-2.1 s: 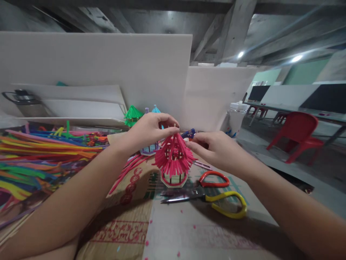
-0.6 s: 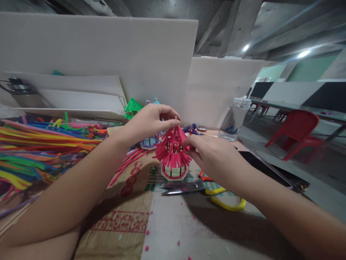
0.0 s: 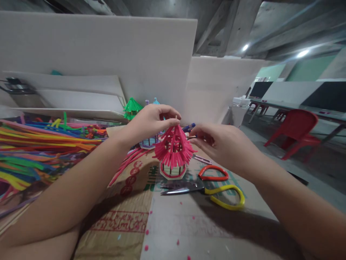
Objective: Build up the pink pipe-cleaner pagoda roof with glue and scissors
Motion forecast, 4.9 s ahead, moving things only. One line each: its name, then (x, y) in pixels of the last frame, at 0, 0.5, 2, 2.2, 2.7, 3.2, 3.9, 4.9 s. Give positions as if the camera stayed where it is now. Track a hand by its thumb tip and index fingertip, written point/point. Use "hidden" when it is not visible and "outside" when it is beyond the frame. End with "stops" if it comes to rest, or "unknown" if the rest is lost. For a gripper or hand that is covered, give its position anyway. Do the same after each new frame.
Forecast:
left hand: (179, 121)/(180, 121) (182, 117)/(184, 117) (183, 124)/(178, 126) (180, 111)/(177, 121) (169, 111)/(164, 113) (183, 122)/(180, 125) (183, 124)/(178, 128) (182, 123)/(178, 127)
right hand: (193, 140)/(192, 139) (187, 138)/(184, 133) (186, 151)/(187, 147) (186, 150)/(188, 148) (192, 145)/(199, 141) (188, 151)/(186, 144) (188, 148)/(187, 148) (189, 150)/(191, 149)

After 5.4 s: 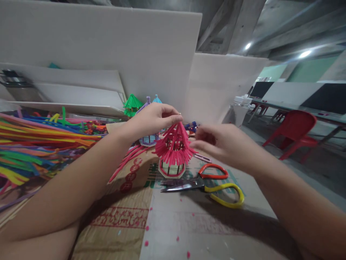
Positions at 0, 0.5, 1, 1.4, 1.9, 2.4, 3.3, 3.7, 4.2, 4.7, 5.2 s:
blue hot glue gun: (191, 127) (191, 127) (192, 124) (215, 111) (230, 115) (236, 128) (210, 142) stops
left hand: (184, 119)/(180, 125) (178, 115)/(180, 117) unknown
right hand: (190, 142)/(199, 142) (201, 135)/(205, 131) (188, 127)/(188, 126) (201, 122)/(202, 125) (207, 136)/(205, 136) (207, 145)/(202, 145) (192, 150)/(197, 145) (191, 149)/(194, 143) (191, 148)/(195, 140) (190, 149)/(193, 143) (191, 151)/(200, 149)

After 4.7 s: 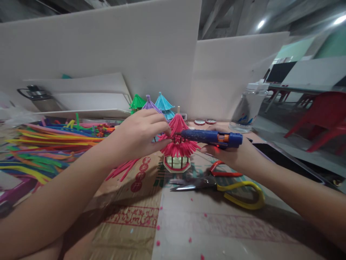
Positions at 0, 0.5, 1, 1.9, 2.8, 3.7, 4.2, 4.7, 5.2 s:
blue hot glue gun: (212, 138) (213, 140) (214, 138) (213, 139) (213, 141) (230, 116) (203, 118) (200, 123) (202, 123)
left hand: (172, 140)/(167, 136) (172, 140)/(166, 136) (172, 140)/(167, 137) (172, 140)/(167, 137) (171, 140)/(166, 137) (171, 136)/(163, 132) (185, 106)/(186, 111) (181, 108)/(178, 113) (186, 112)/(181, 118)
right hand: (198, 146)/(200, 140) (199, 148)/(210, 146) (202, 146)/(206, 143) (199, 148)/(210, 146) (199, 149)/(209, 146) (219, 122)/(214, 130) (201, 122)/(201, 121) (204, 129)/(206, 125) (208, 135)/(210, 134)

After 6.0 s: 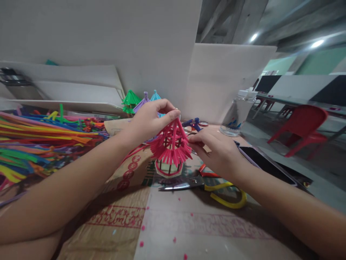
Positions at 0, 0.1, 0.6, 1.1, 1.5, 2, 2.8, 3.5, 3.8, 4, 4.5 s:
left hand: (179, 112)/(174, 118) (179, 112)/(174, 118) (179, 112)/(176, 117) (180, 113)/(175, 118) (180, 112)/(176, 117) (179, 113)/(174, 117) (180, 112)/(176, 117) (182, 124)/(181, 121) (181, 122)/(177, 121) (181, 119)/(175, 120) (179, 107)/(178, 119)
right hand: (192, 142)/(189, 144) (191, 142)/(189, 144) (188, 146)/(185, 145) (187, 147)/(186, 144) (188, 146)/(186, 145) (188, 147)/(185, 144) (188, 149)/(186, 148) (196, 144)/(183, 140) (190, 150)/(186, 145) (185, 152)/(186, 145) (187, 146)/(188, 140)

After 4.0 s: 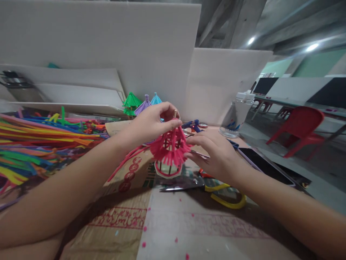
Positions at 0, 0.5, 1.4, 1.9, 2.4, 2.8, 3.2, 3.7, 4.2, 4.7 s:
pink pipe-cleaner pagoda: (170, 148) (173, 146) (172, 145) (171, 146) (177, 145) (177, 147) (176, 146) (174, 144) (173, 146) (178, 152)
left hand: (181, 121)/(176, 122) (180, 110)/(178, 121) (168, 99)/(167, 110) (184, 124)/(179, 125) (197, 155)/(181, 144) (201, 157)/(185, 141) (193, 135)/(181, 128) (165, 109)/(169, 106) (179, 118)/(181, 118) (189, 128)/(189, 128)
right hand: (186, 153)/(187, 146) (187, 147)/(188, 142) (190, 146)/(188, 141) (193, 144)/(190, 139) (192, 163)/(184, 152) (199, 155)/(194, 161) (214, 143)/(212, 148) (205, 138)/(203, 127) (192, 143)/(195, 146) (198, 145)/(191, 136)

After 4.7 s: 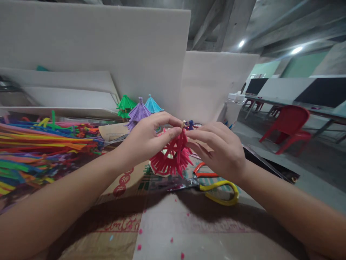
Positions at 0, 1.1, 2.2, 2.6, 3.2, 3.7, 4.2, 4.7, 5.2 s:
pink pipe-cleaner pagoda: (171, 153) (165, 146) stops
left hand: (181, 130)/(182, 129) (170, 119)/(169, 108) (160, 122)/(171, 110) (166, 116)/(165, 110) (163, 122)/(169, 124) (162, 114)/(164, 116) (165, 115)/(165, 112) (164, 130)/(156, 136) (159, 115)/(151, 122)
right hand: (191, 146)/(183, 137) (193, 131)/(193, 134) (195, 128)/(193, 131) (187, 144)/(185, 145) (186, 148)/(184, 149) stops

